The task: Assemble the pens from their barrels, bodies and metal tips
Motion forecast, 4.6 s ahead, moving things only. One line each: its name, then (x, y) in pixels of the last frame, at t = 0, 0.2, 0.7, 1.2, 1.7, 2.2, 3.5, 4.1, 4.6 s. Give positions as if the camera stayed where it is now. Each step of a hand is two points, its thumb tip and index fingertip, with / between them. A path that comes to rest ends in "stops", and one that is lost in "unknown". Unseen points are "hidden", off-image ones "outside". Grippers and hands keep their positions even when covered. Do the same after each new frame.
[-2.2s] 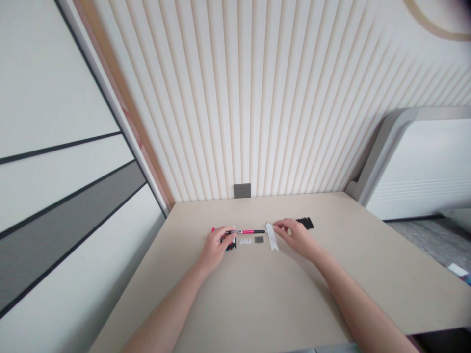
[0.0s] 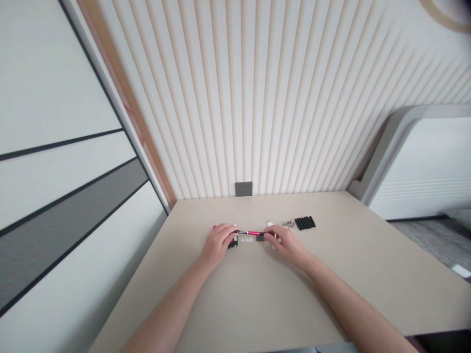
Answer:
pink pen barrel: (247, 232) (247, 232) (248, 233) (248, 233) (243, 227) (247, 232) (242, 231) (235, 223) (235, 225)
black pen grip section: (263, 233) (264, 234) (268, 236) (268, 237) (275, 233) (270, 237) (275, 236) (273, 238) hidden
left hand: (235, 234)/(240, 231) (235, 233)/(240, 231) (236, 234)/(240, 232) (236, 234)/(240, 232) (232, 230)/(236, 228) (235, 234)/(239, 231) (234, 232)/(236, 230) (230, 229)/(230, 227) (231, 230)/(232, 228)
right hand: (266, 235)/(264, 239) (265, 236)/(263, 238) (263, 239)/(260, 234) (264, 239)/(262, 238) (269, 232)/(264, 234) (262, 237)/(256, 236) (267, 236)/(265, 239) (266, 236)/(265, 239) (257, 238)/(260, 243)

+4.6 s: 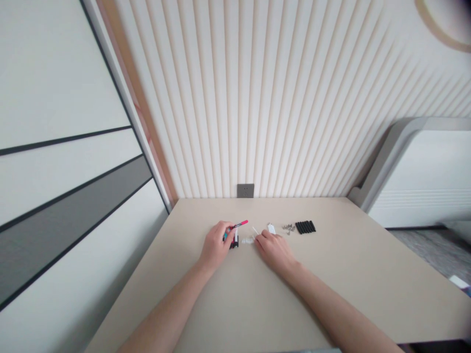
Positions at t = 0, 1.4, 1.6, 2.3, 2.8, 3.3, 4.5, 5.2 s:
pink pen barrel: (238, 226) (210, 232) stops
white pen refill: (256, 231) (266, 226) (267, 226) (267, 224) (268, 228) (273, 226) (280, 240) (278, 239)
left hand: (233, 230)/(234, 228) (204, 241)/(206, 243) (207, 244)/(208, 244) (207, 242)/(211, 243) (256, 250)/(261, 235) (252, 247)/(260, 236) stops
right hand: (258, 240)/(260, 245) (269, 235)/(270, 241) (269, 236)/(270, 241) (271, 236)/(263, 232) (265, 233)/(263, 233) (271, 227)/(269, 228) (284, 238)/(276, 240) (280, 238)/(272, 239)

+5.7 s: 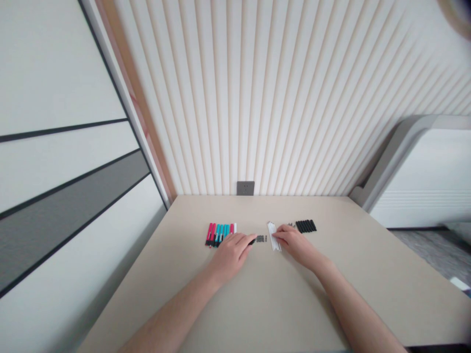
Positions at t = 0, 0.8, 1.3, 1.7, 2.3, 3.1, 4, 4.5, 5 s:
right hand: (277, 237)/(271, 241) (275, 242)/(268, 236) (278, 252)/(269, 239) (277, 249)/(270, 241) (277, 249)/(270, 245) (278, 243)/(271, 240) (273, 252)/(266, 243) (273, 247)/(267, 245) (266, 246)/(260, 238)

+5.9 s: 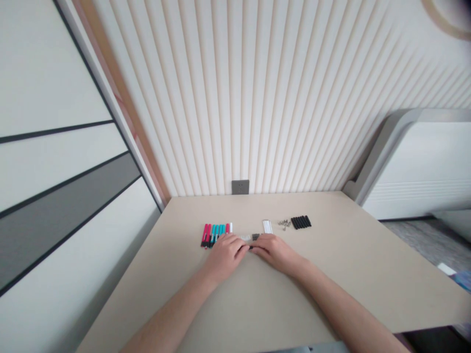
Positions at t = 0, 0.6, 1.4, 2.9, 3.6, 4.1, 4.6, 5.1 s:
black pen grip section: (250, 247) (247, 245) (246, 246) (253, 260) (255, 263) stops
left hand: (247, 246)/(245, 252) (246, 248)/(248, 246) (247, 249)/(247, 249) (253, 259)/(250, 260) (256, 260)/(254, 259) stops
right hand: (254, 250)/(250, 253) (255, 250)/(248, 247) (255, 249)/(253, 251) (264, 233)/(261, 235) (267, 236)/(261, 237) (264, 236)/(259, 237) (259, 239)/(251, 237) (262, 238)/(253, 236)

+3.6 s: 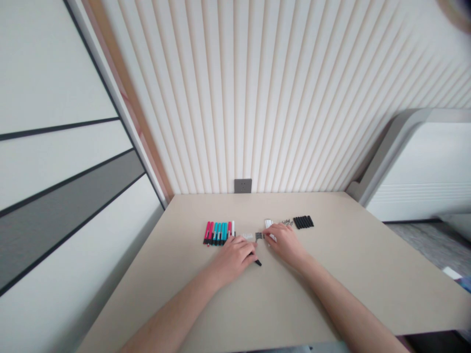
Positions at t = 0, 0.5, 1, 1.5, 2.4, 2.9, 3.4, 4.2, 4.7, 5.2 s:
black pen grip section: (257, 261) (258, 262) (257, 259) (258, 261) (259, 261) (258, 254) (252, 242) (321, 214) (316, 218) (315, 217)
left hand: (258, 259)/(256, 258) (258, 258)/(256, 257) (258, 257)/(254, 257) (259, 258)/(255, 258) (258, 258)/(255, 257) (257, 252)/(254, 252) (253, 246)/(253, 240) (247, 243)/(250, 245) (208, 220)/(210, 221) (194, 220)/(196, 221)
right hand: (269, 235)/(263, 236) (266, 235)/(261, 236) (261, 238)/(253, 236) (264, 237)/(255, 235) (268, 234)/(264, 235) (260, 237)/(257, 237) (256, 247)/(251, 245) (320, 217)/(319, 213) (314, 217)/(311, 218) (318, 217)/(315, 213)

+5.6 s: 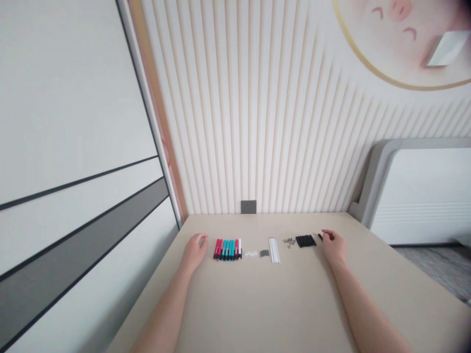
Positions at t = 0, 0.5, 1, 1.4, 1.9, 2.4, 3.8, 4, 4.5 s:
pink pen barrel: (217, 247) (216, 246) (213, 241) (212, 242) (212, 238) (241, 254) (247, 255) (242, 243) (247, 252)
left hand: (206, 238)/(208, 238) (216, 243)/(216, 241) (213, 242)/(215, 239) (213, 242)/(214, 242) (214, 238)/(218, 236) (242, 259)/(248, 255) (244, 257)/(248, 254) (238, 248)/(242, 245) (242, 254)/(248, 251)
right hand: (325, 235)/(322, 232) (313, 231)/(309, 228) (274, 250)/(269, 248) (271, 254)/(266, 248) (258, 252)/(256, 248) (259, 251)/(256, 254) (259, 256)/(255, 248) (268, 248)/(263, 247) (271, 249)/(272, 252)

